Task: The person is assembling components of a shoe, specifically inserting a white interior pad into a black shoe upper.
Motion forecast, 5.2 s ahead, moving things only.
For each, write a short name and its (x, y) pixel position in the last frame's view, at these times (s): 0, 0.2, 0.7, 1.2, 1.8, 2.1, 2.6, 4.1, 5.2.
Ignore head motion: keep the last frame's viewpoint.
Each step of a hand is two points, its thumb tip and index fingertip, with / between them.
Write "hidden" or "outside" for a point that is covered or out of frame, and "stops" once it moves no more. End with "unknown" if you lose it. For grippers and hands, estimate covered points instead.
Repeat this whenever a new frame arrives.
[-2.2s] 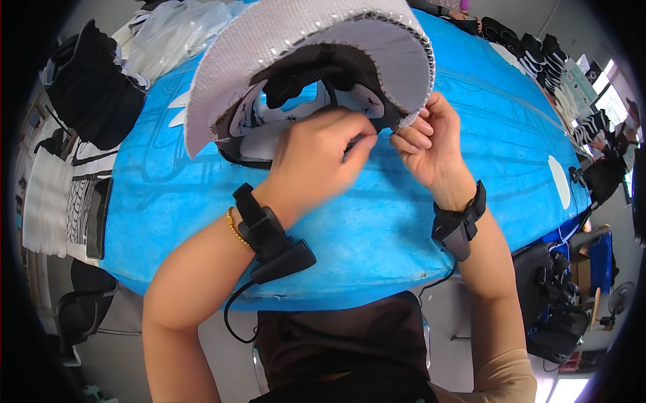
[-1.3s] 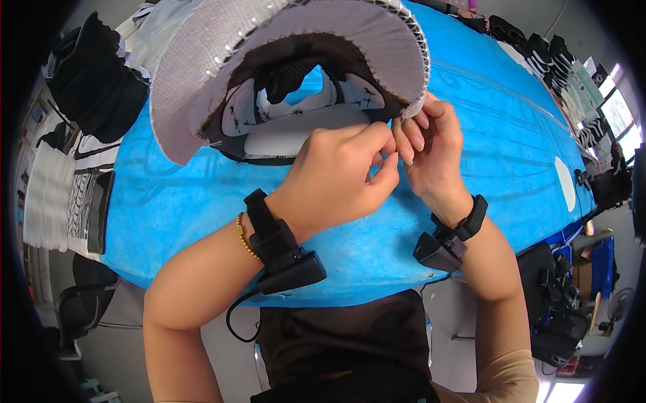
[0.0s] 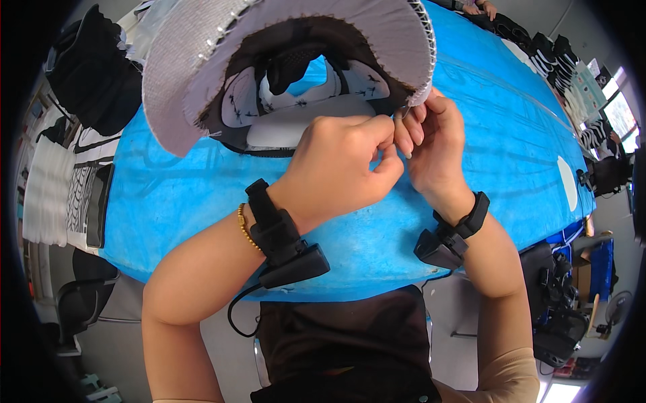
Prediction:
left hand: (387, 148)/(382, 145) (389, 151)/(384, 147) (385, 146)/(384, 145) (387, 152)/(377, 154) (389, 145)/(384, 144) (393, 143)/(387, 142) (387, 144)/(387, 144) (388, 143)/(386, 144) (386, 173)/(381, 178)
right hand: (430, 89)/(422, 114) (429, 88)/(420, 114) (425, 92)/(414, 115) (436, 83)/(425, 106) (434, 79)/(429, 108) (433, 84)/(422, 110) (425, 88)/(411, 117) (424, 88)/(412, 116) (473, 69)/(472, 88)

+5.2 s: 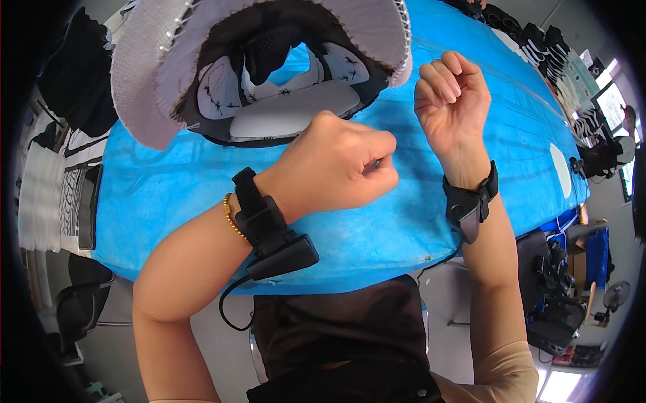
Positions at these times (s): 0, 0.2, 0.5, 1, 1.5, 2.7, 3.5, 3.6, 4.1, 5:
left hand: (373, 159)/(368, 163) (388, 167)/(388, 169) (392, 166)/(400, 162) (389, 161)/(386, 160) (380, 122)/(381, 117) (380, 128)/(377, 127) (382, 134)/(375, 137) (382, 138)/(374, 141) (384, 144)/(382, 146) (379, 129)/(381, 122)
right hand: (461, 52)/(460, 71) (462, 51)/(462, 72) (458, 51)/(459, 75) (452, 52)/(450, 77) (438, 57)/(430, 88) (431, 65)/(418, 93) (440, 60)/(427, 85) (446, 58)/(433, 81) (465, 52)/(463, 71) (438, 62)/(426, 94)

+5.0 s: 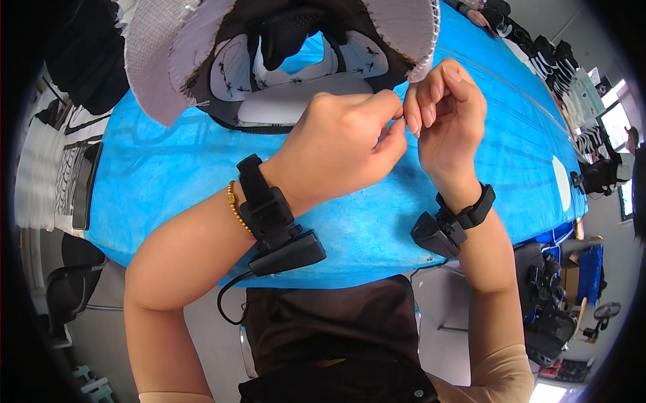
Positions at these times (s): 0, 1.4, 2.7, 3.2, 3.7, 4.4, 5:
left hand: (391, 124)/(394, 118) (395, 119)/(384, 122) (399, 123)/(400, 119) (400, 154)/(391, 150) (417, 138)/(396, 132) (406, 102)/(387, 120) (403, 99)/(387, 117)
right hand: (456, 63)/(442, 94) (437, 69)/(421, 93) (469, 56)/(468, 77) (468, 55)/(466, 80) (463, 55)/(463, 84) (449, 57)/(450, 88) (444, 58)/(446, 88)

